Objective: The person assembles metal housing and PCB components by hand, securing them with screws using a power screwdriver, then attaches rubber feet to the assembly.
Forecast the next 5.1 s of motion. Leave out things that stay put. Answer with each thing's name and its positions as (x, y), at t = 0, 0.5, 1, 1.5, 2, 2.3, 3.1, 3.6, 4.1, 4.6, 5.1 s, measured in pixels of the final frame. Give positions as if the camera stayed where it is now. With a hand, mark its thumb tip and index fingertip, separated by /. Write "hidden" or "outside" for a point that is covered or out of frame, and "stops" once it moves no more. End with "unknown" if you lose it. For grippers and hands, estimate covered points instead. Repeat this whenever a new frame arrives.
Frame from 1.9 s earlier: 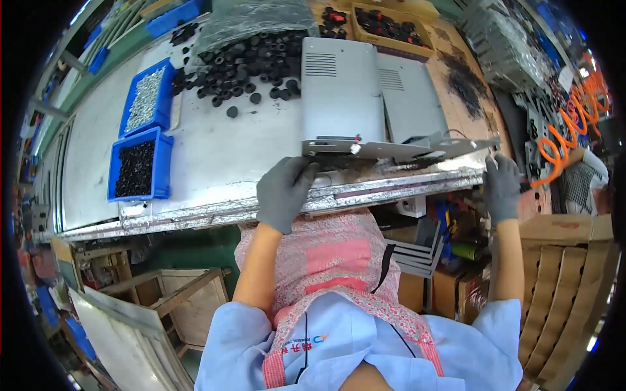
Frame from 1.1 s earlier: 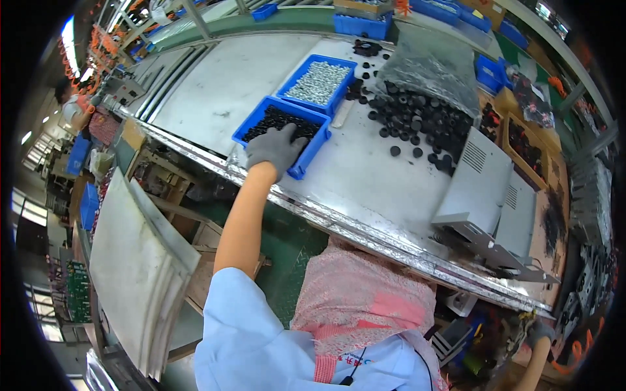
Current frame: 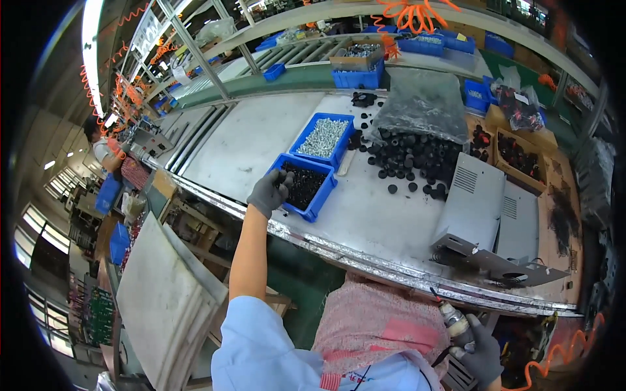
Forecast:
power screwdriver: (457, 326) (449, 316) (436, 310) (426, 309) (427, 313) (427, 314) (453, 314) (455, 313) (458, 311) (461, 316) (470, 326)
gray metal housing with fan: (472, 213) (472, 213) (472, 213) (472, 213) (472, 213) (472, 213) (472, 213) (472, 213) (472, 213) (462, 212) (453, 221)
handful of black screws: (285, 179) (281, 176) (334, 210) (412, 260) (413, 261) (418, 265) hidden hidden hidden hidden hidden
left hand: (276, 169)/(281, 172) (273, 163)/(278, 164) (340, 220)/(350, 212) (409, 248)/(416, 255) (409, 241)/(417, 258) (420, 250)/(419, 260) (428, 254)/(423, 247) (424, 258)/(423, 253) (426, 241)/(424, 240) (462, 253)/(463, 248) (465, 258)/(465, 259)
right hand: (453, 354)/(472, 317) (444, 344)/(463, 310) (433, 337)/(451, 305) (422, 338)/(443, 305) (422, 339)/(446, 306) (424, 340)/(442, 310) (444, 338)/(465, 312) (446, 335)/(468, 310) (449, 333)/(468, 308) (451, 337)/(471, 314) (460, 344)/(481, 321)

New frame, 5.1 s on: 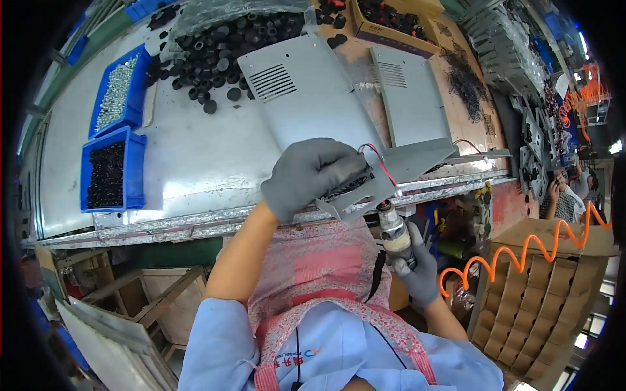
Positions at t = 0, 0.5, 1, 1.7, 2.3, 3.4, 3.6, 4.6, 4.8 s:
power screwdriver: (395, 235) (396, 244) (390, 241) (389, 240) (366, 258) (339, 259) (338, 257) (327, 213) (319, 215)
gray metal housing with fan: (318, 115) (317, 116) (338, 123) (330, 112) (320, 118) (320, 118) (320, 118) (318, 115) (312, 114)
handful of black screws: hidden hidden hidden hidden (250, 171) (290, 207) (291, 207) hidden hidden
black wire fan guard: hidden hidden (347, 183) (337, 175) (347, 180) (347, 180) (347, 180) (346, 178) (342, 178)
left hand: (356, 166)/(356, 164) (352, 172)/(354, 166) (345, 157)/(346, 151) (331, 162)/(341, 144) (226, 148)/(255, 144) (270, 198)/(293, 198) (271, 194)/(293, 202) (306, 183)/(309, 152) (298, 186)/(307, 160)
right hand: (394, 261)/(406, 223) (404, 267)/(408, 229) (404, 255)/(399, 220) (402, 251)/(398, 214) (375, 276)/(375, 237) (351, 280)/(348, 236) (349, 279)/(346, 237) (353, 229)/(348, 196) (344, 231)/(338, 197)

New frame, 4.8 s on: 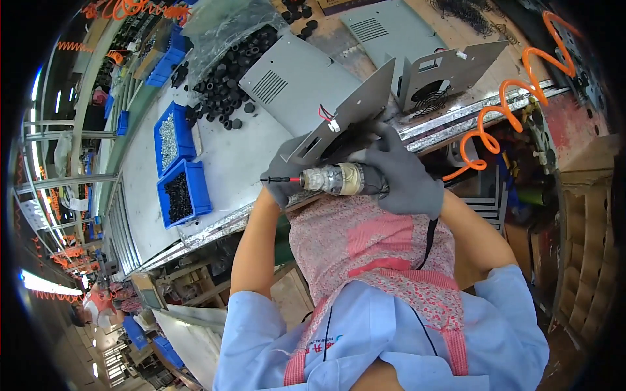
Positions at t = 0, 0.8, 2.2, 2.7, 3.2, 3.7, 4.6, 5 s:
power screwdriver: (344, 179) (379, 211) (390, 216) (374, 219) (367, 222) (373, 223) (381, 209) (374, 203)
handful of black screws: hidden hidden hidden (305, 188) (313, 184) (324, 186) hidden hidden
left hand: (326, 159)/(327, 135) (335, 163)/(330, 134) (305, 161)/(308, 153) (290, 172)/(307, 162) (294, 168)/(319, 174) (311, 176)/(324, 174) (305, 152)/(320, 158) (305, 152)/(318, 158)
right hand: (376, 190)/(355, 158) (389, 240)/(386, 199) (396, 231)/(393, 216) (380, 242)/(381, 210) (375, 244)/(377, 213) (384, 243)/(375, 207) (389, 229)/(388, 191) (380, 225)/(381, 186)

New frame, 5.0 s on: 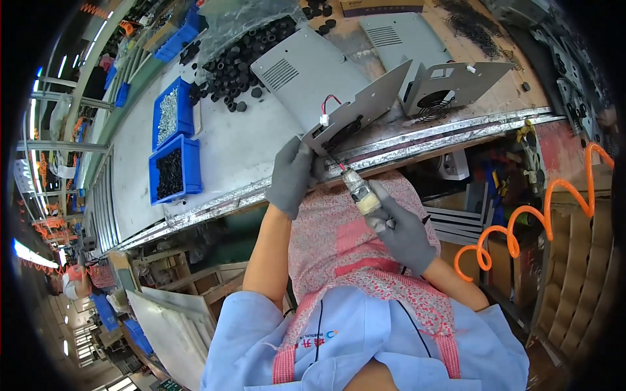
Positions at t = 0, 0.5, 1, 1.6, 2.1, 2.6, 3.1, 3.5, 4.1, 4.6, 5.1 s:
power screwdriver: (367, 200) (366, 208) (360, 209) (359, 214) (377, 210) (395, 187) (397, 185) (401, 179) (406, 181) (406, 195) (384, 202)
gray metal housing with fan: (321, 88) (320, 88) (320, 88) (320, 88) (320, 88) (324, 88) (321, 87) (323, 85) (323, 84) (284, 83) (282, 83)
handful of black screws: hidden (292, 173) (301, 179) (312, 169) hidden hidden hidden hidden hidden hidden (314, 160)
black wire fan guard: (344, 133) (342, 134) (342, 134) (342, 134) (342, 134) (341, 135) (340, 133) (342, 132) (344, 130) (276, 130) (273, 131)
left hand: (304, 143)/(316, 151) (283, 158)/(297, 146) (291, 161)/(305, 151) (300, 155)/(313, 161) (290, 158)/(303, 151) (343, 151)/(331, 128) (342, 149)/(330, 126) (342, 147)/(329, 130) (342, 147)/(331, 123) (278, 142)/(268, 127) (294, 146)/(317, 137)
right hand: (371, 222)/(375, 184) (376, 233)/(376, 193) (372, 232)/(371, 190) (370, 236)/(367, 194) (388, 233)/(385, 189) (401, 202)/(403, 169) (404, 201)/(406, 167) (410, 199)/(410, 160) (442, 174)/(399, 162) (415, 201)/(406, 174) (393, 222)/(390, 178)

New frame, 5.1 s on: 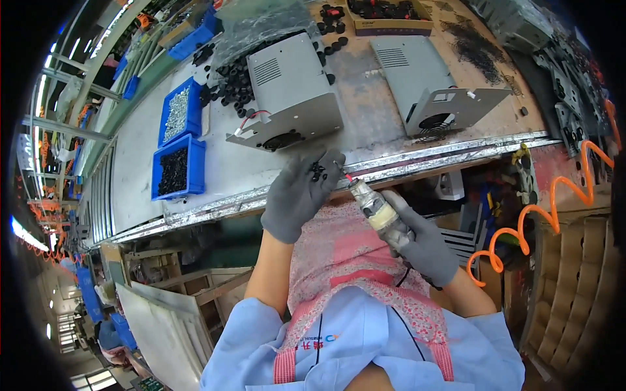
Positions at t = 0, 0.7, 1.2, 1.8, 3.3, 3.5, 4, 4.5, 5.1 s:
power screwdriver: (381, 216) (395, 212) (397, 213) (450, 197) (472, 183) (477, 188) (483, 195) (486, 205) (476, 195)
handful of black screws: (317, 172) (352, 157) (358, 158) hidden hidden hidden hidden hidden hidden
black wire fan guard: (434, 132) (434, 132) (434, 132) (434, 132) (453, 123) (438, 132) hidden hidden (443, 130)
left hand: (299, 157)/(321, 150) (342, 146)/(356, 149) (354, 144)/(361, 152) (392, 140)/(390, 137) (410, 81)/(411, 82) (435, 117)/(440, 111) (446, 116)/(443, 119) (452, 124)/(452, 127) (439, 113)/(442, 115)
right hand: (390, 236)/(388, 194) (403, 233)/(403, 191) (406, 236)/(404, 194) (452, 218)/(457, 185) (474, 200)/(480, 168) (481, 202)/(485, 172) (487, 207)/(492, 182) (486, 215)/(496, 189) (496, 200)/(480, 180)

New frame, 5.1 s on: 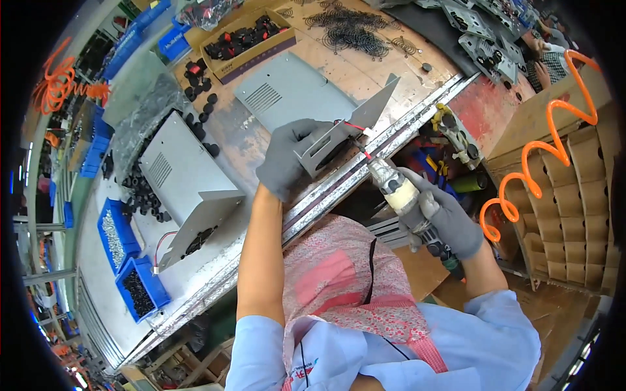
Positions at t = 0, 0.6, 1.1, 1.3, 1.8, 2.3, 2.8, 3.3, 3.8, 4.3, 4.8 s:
power screwdriver: (402, 197) (390, 215) (346, 239) (346, 239) (349, 236) (341, 182) (331, 193) (368, 226) (373, 218) (372, 222) (368, 226)
handful of black screws: hidden (278, 180) (284, 200) (287, 201) (292, 199) hidden hidden hidden hidden hidden (278, 191)
left hand: (327, 133)/(334, 130) (272, 167)/(280, 152) (264, 191)/(286, 195) (267, 190)/(291, 195) (279, 192)/(296, 189) (316, 179)/(313, 144) (317, 177)/(308, 146) (327, 170)/(315, 150) (322, 172)/(313, 153) (322, 172)/(310, 157) (254, 171)/(277, 166)
right hand: (424, 196)/(402, 176) (404, 224)/(391, 194) (359, 253)/(345, 214) (357, 253)/(345, 215) (364, 253)/(349, 211) (367, 194)/(354, 165) (356, 202)/(341, 172) (379, 247)/(368, 214) (381, 230)/(372, 208) (407, 204)/(378, 249) (377, 236)/(365, 221)

